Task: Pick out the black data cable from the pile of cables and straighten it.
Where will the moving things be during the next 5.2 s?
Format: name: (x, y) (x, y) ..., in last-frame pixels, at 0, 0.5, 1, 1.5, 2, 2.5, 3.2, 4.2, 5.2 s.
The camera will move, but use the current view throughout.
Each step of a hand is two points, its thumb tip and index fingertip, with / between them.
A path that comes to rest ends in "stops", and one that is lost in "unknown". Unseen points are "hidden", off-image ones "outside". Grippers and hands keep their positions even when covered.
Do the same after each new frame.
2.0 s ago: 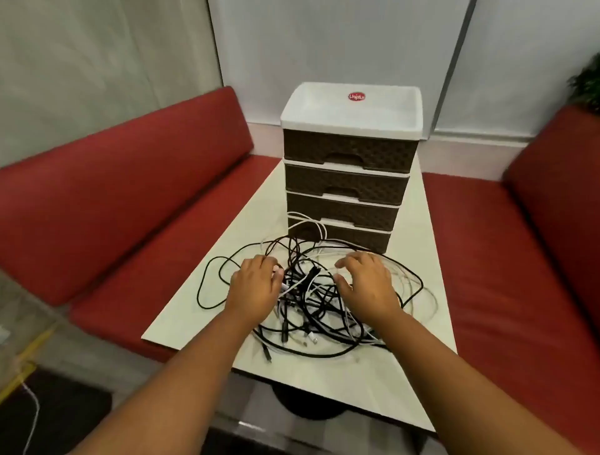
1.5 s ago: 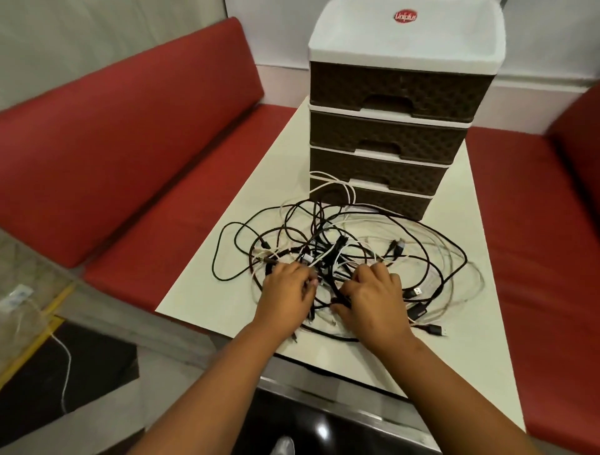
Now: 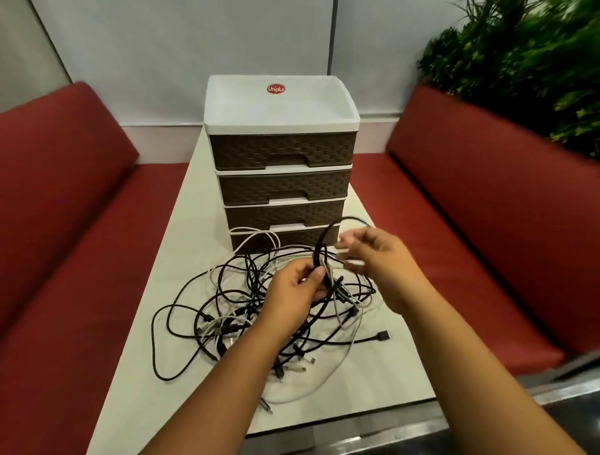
black multi-head data cable: (319, 253) (307, 293) (291, 292) (218, 234) (313, 212) (282, 146) (235, 121) (261, 175) (338, 439)
left hand: (320, 269)/(327, 272) (298, 275)/(303, 280) (281, 242)/(295, 250) (209, 169)/(218, 186) (321, 206)/(325, 221) (271, 95)/(285, 124) (191, 40)/(221, 73) (207, 167)/(226, 184) outside
right hand: (343, 239)/(340, 241) (338, 283)/(346, 287) (324, 283)/(326, 277) (341, 293)/(338, 289) (329, 187)/(318, 174) (299, 282)/(302, 274) (299, 229)/(303, 242) (341, 155)/(330, 158) (403, 407)/(374, 420)

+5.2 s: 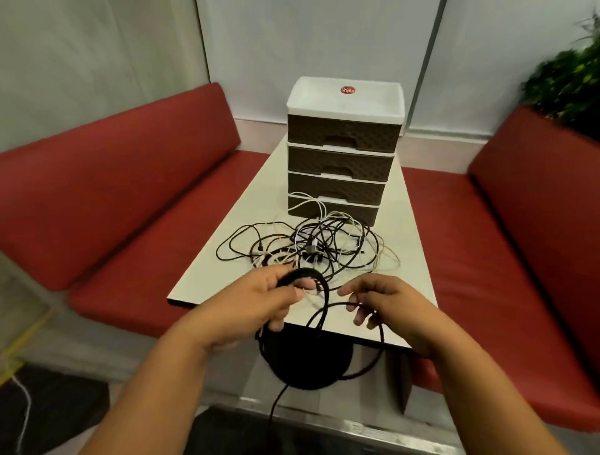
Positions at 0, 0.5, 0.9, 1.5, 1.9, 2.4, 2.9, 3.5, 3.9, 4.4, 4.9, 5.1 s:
black multi-head data cable: (314, 300) (283, 319) (255, 324) (228, 277) (228, 258) (234, 257) (244, 254) (256, 247) (268, 238) (259, 231) (247, 202) (250, 199)
black multi-head data cable: hidden hidden hidden hidden (268, 265) (291, 229) (292, 176) (294, 190) (274, 210) (262, 214) (254, 193) (257, 192)
tangled pile of black and white cables: (314, 244) (314, 244) (314, 244) (314, 244) (314, 244) (304, 241) (289, 229) (303, 233) (314, 228) (314, 241) (308, 245) (308, 245)
left hand: (302, 285)/(314, 285) (271, 271)/(286, 269) (216, 239)/(227, 239) (222, 220)/(232, 220) (234, 212)/(242, 212) (254, 216)/(257, 220) (270, 214)/(276, 217) (267, 202)/(275, 205) (272, 186)/(288, 200) (250, 175)/(256, 183) (227, 131)/(225, 145) (231, 126)/(230, 141)
right hand: (364, 299)/(340, 296) (289, 330)/(288, 353) (285, 365)/(292, 383) (292, 288)/(287, 286) (266, 264)/(273, 269) (286, 232)/(284, 234) (289, 187)/(293, 182) (303, 183)/(302, 181) (278, 212)/(275, 208) (305, 230)/(294, 234) (301, 267)/(308, 276) (304, 243)/(303, 232)

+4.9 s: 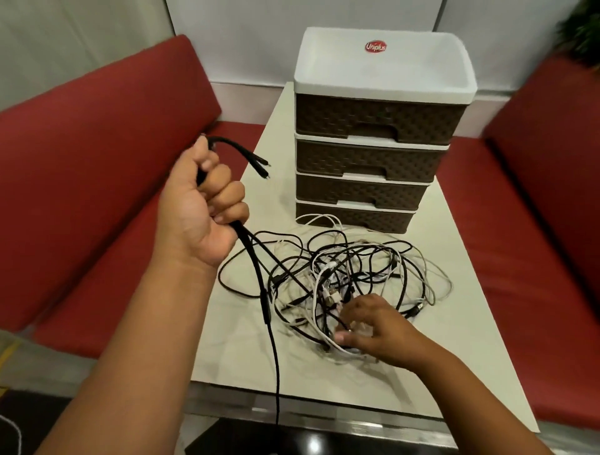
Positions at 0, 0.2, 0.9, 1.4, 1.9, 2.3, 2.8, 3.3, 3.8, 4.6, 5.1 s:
black multi-head data cable: (253, 263) (258, 260) (229, 246) (286, 277) (282, 219) (255, 216) (265, 245) (261, 278) (228, 330) outside outside
black multi-head data cable: (262, 246) (269, 246) (272, 243) (346, 151) (372, 151) (338, 139) (334, 140) (356, 165) (344, 307) outside outside
left hand: (207, 142)/(207, 171) (212, 133)/(214, 165) (190, 120)/(188, 152) (329, 179)/(337, 197) (305, 85)/(306, 120) (252, 77)/(259, 111) (284, 146)/(297, 163) (305, 191)/(312, 212) (275, 221)/(288, 243) outside outside
right hand: (335, 330)/(340, 331) (337, 297)/(333, 276) (352, 223)/(339, 221) (333, 83)/(327, 66) (321, 260)/(325, 262) (370, 170)/(367, 178) (367, 68)/(357, 81) (408, 95)/(393, 107) (434, 232)/(421, 262) outside outside

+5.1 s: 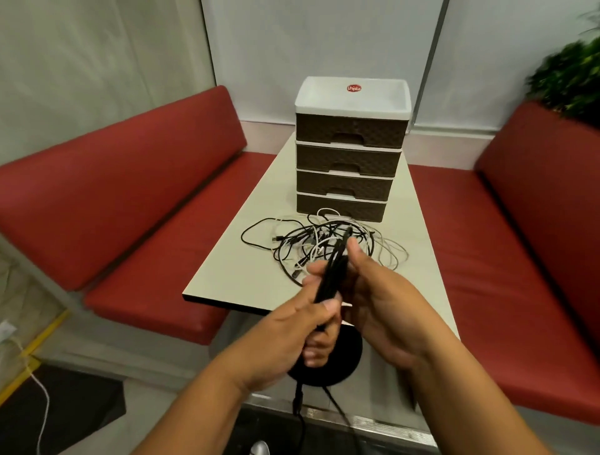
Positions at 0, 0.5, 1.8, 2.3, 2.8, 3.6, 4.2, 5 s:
black multi-head data cable: (321, 305) (333, 305) (279, 258) (285, 273) (283, 252) (246, 230) (250, 213) (265, 209)
black multi-head data cable: (328, 291) (335, 295) (284, 257) (290, 274) (285, 252) (248, 231) (251, 214) (266, 210)
tangled pile of black and white cables: (323, 246) (323, 246) (323, 246) (323, 246) (323, 246) (323, 246) (309, 241) (324, 252)
left hand: (340, 303)/(341, 312) (318, 247)/(346, 258) (261, 185)/(281, 188) (260, 188)/(285, 192) (246, 177)/(265, 186) (241, 175)/(241, 184) (258, 167)/(256, 175) (278, 166)/(274, 172)
right hand: (342, 245)/(308, 274) (320, 276)/(311, 297) (305, 314)/(295, 316) (301, 305)/(310, 325) (292, 290)/(300, 314) (292, 214)/(291, 222) (305, 203)/(307, 204) (347, 229)/(348, 224)

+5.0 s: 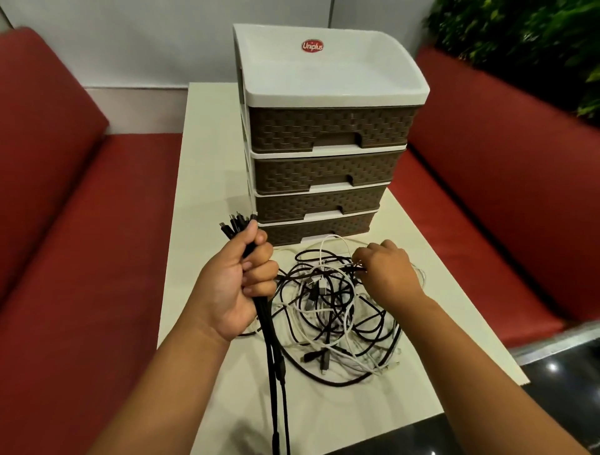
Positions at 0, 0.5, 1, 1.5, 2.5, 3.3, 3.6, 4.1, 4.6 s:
black multi-head data cable: (265, 319) (271, 315) (276, 317) (294, 319) (255, 307) (331, 294) (319, 265) (310, 293) (334, 313)
black multi-head data cable: (268, 321) (274, 317) (279, 319) (297, 321) (259, 309) (334, 296) (323, 268) (314, 296) (337, 316)
black cable with silver plug: (352, 269) (362, 195) (355, 241) (329, 211) (291, 292) (355, 203) (314, 186) (344, 191) (389, 249)
tangled pile of black and white cables: (333, 310) (343, 294) (343, 311) (332, 313) stops
left hand: (254, 222)/(256, 241) (261, 217)/(264, 237) (270, 220)/(271, 238) (284, 211)/(303, 234) (215, 193)/(222, 206) (358, 182)/(363, 203) (320, 129)/(331, 154) (324, 171)/(336, 183) (377, 210)/(379, 226)
right hand: (355, 269)/(352, 259) (373, 208)/(379, 208) (367, 242)/(370, 248) (341, 227)/(347, 234) (381, 299)/(379, 298) (369, 241)/(367, 217) (369, 267)/(373, 279) (435, 122)/(418, 153) (438, 102)/(408, 119)

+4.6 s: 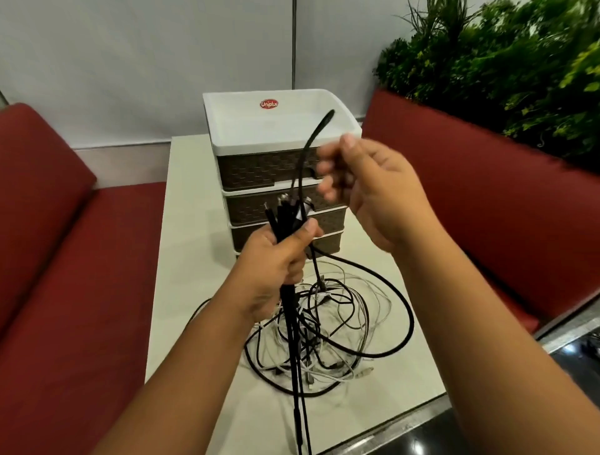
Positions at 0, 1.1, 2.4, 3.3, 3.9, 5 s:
black multi-head data cable: (290, 310) outside outside outside (292, 383) (236, 331)
black multi-head data cable: (292, 311) outside outside outside (296, 383) (239, 332)
black cable with silver plug: (328, 253) (477, 372) outside outside (292, 385) (235, 333)
left hand: (314, 224)/(319, 237) (458, 305)/(471, 318) outside (350, 401)/(389, 445) (229, 269)/(241, 299) (213, 234)/(218, 257)
right hand: (340, 144)/(322, 157) (470, 386)/(455, 395) (474, 454)/outside outside (341, 296)/(332, 305) (319, 288)/(314, 286)

